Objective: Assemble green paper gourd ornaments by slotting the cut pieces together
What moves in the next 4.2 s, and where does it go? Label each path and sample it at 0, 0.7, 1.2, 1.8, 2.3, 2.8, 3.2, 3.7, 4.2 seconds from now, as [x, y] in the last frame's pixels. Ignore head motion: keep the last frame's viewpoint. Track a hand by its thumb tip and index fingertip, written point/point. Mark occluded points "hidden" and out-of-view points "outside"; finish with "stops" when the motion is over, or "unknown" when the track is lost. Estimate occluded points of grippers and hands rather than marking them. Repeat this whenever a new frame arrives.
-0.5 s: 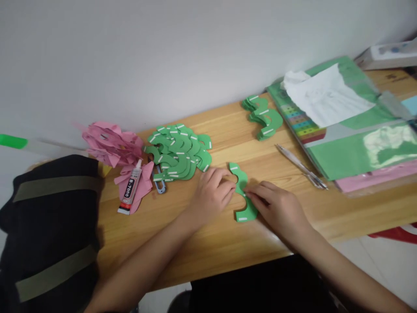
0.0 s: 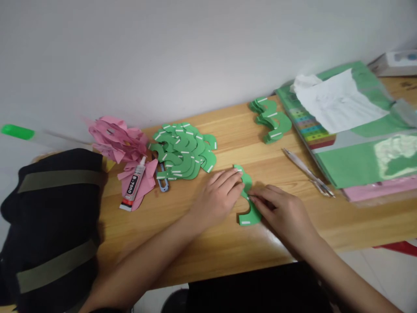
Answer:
left hand: [240, 192]/[243, 186] [238, 183]/[245, 175] [227, 191]/[230, 192] unknown

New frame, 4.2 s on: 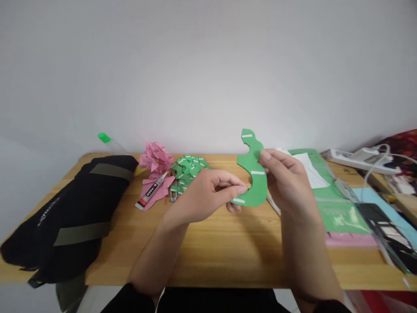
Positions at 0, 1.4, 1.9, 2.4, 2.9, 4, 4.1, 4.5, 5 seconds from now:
green paper gourd ornament: [252, 167] [239, 171] [239, 166] [241, 168] [244, 172] [252, 188] [253, 187] [239, 162] [231, 154]
left hand: [246, 189]/[248, 196] [233, 168]/[236, 163] [249, 194]/[240, 161] [242, 189]/[240, 161] [232, 189]/[237, 159] [215, 194]/[232, 168] [218, 191]/[233, 166] [227, 172]/[233, 150] [222, 161]/[220, 147]
right hand: [260, 153]/[257, 164] [240, 183]/[238, 164] [238, 186]/[238, 160] [248, 182]/[240, 159] [265, 175]/[249, 159] [293, 187]/[266, 187] [291, 184]/[259, 181] [258, 160]/[241, 157] [246, 157]/[241, 149]

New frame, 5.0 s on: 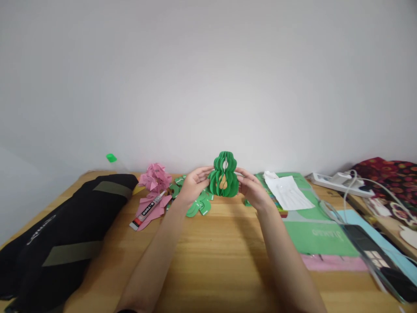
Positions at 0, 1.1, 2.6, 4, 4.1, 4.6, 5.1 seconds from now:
green paper gourd ornament: [224, 175] [235, 176] [227, 186] [230, 193] [231, 193] [233, 195] [235, 196]
left hand: [216, 181]/[215, 169] [222, 182]/[219, 170] [222, 187]/[230, 179] [228, 195]/[231, 193] [228, 195]/[231, 193] [229, 196]/[233, 194] [233, 199]/[233, 194]
right hand: [236, 177]/[232, 171] [235, 177]/[231, 169] [233, 189]/[231, 197] [235, 201]/[236, 211] [235, 201]/[236, 211] [238, 202]/[239, 213] [239, 202]/[242, 214]

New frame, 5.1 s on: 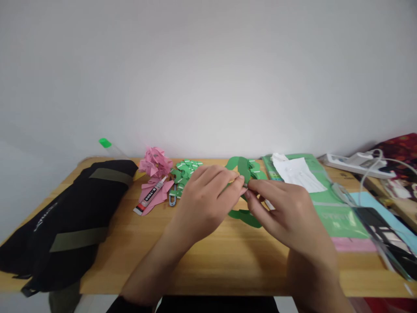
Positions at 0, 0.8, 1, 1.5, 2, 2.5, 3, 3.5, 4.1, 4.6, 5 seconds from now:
green paper gourd ornament: [243, 184] [245, 188] [246, 188] [247, 191] [247, 190] [247, 190] [247, 190] [246, 184] [323, 160] outside [350, 158]
left hand: [241, 188]/[242, 181] [239, 188]/[243, 184] [242, 190]/[243, 185] [240, 189]/[245, 186] [244, 191]/[245, 187] [242, 188]/[244, 185] [242, 188]/[246, 184] [240, 185]/[246, 186] [246, 159]/[250, 164] [310, 161]/[307, 156] [306, 126]/[307, 142]
right hand: [249, 191]/[252, 204] [250, 193]/[252, 207] [250, 194]/[254, 209] [252, 194]/[255, 209] [251, 195]/[253, 209] [251, 194]/[252, 208] [251, 193]/[253, 207] [248, 194]/[250, 207] [350, 166]/[344, 165] outside [378, 159]/[370, 160]

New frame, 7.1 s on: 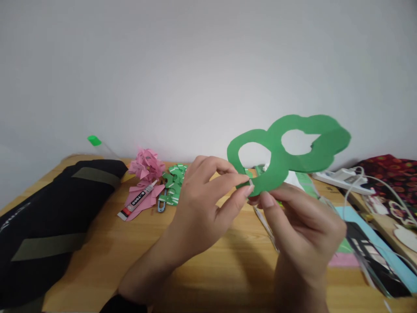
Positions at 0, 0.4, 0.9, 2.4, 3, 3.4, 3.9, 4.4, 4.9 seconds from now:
green paper gourd ornament: [283, 155] [280, 151] [282, 150] [388, 153] [277, 166] [266, 168] [253, 154] [250, 156] [234, 170]
left hand: [247, 185]/[254, 186] [242, 183]/[248, 186] [257, 191]/[255, 189] [329, 151]/[330, 182] [276, 185]/[279, 181] [256, 186]/[272, 184] [255, 186]/[263, 169] [252, 186]/[254, 171] [232, 167]/[235, 190]
right hand: [259, 198]/[259, 201] [259, 197]/[260, 202] [265, 194]/[265, 200] [396, 184]/[395, 190] [286, 184]/[285, 197] [279, 185]/[276, 194] [266, 184]/[261, 174] [257, 181]/[249, 181] [245, 192]/[241, 199]

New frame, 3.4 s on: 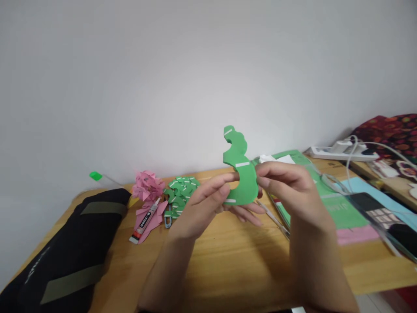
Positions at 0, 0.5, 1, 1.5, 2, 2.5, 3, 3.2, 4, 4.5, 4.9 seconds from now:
green paper gourd ornament: [239, 166] [225, 156] [225, 158] [213, 174] [207, 187] [201, 194] [210, 166] [208, 169] [210, 179] [213, 178] [214, 179]
left hand: [231, 186]/[250, 179] [232, 185]/[238, 167] [230, 185]/[233, 171] [206, 173]/[216, 193] [202, 173]/[206, 185] [195, 172]/[197, 183] [211, 177]/[203, 160] [214, 173]/[208, 159] [219, 184]/[219, 165] [202, 177]/[212, 167] [197, 181]/[209, 166]
right hand: [255, 179]/[253, 188] [240, 181]/[237, 172] [235, 180]/[230, 181] [229, 192]/[227, 199] [224, 201]/[232, 213] [218, 205]/[227, 219] [229, 185]/[225, 187] [227, 185]/[220, 183] [216, 198]/[221, 203] [230, 181]/[238, 199] [234, 173]/[242, 195]

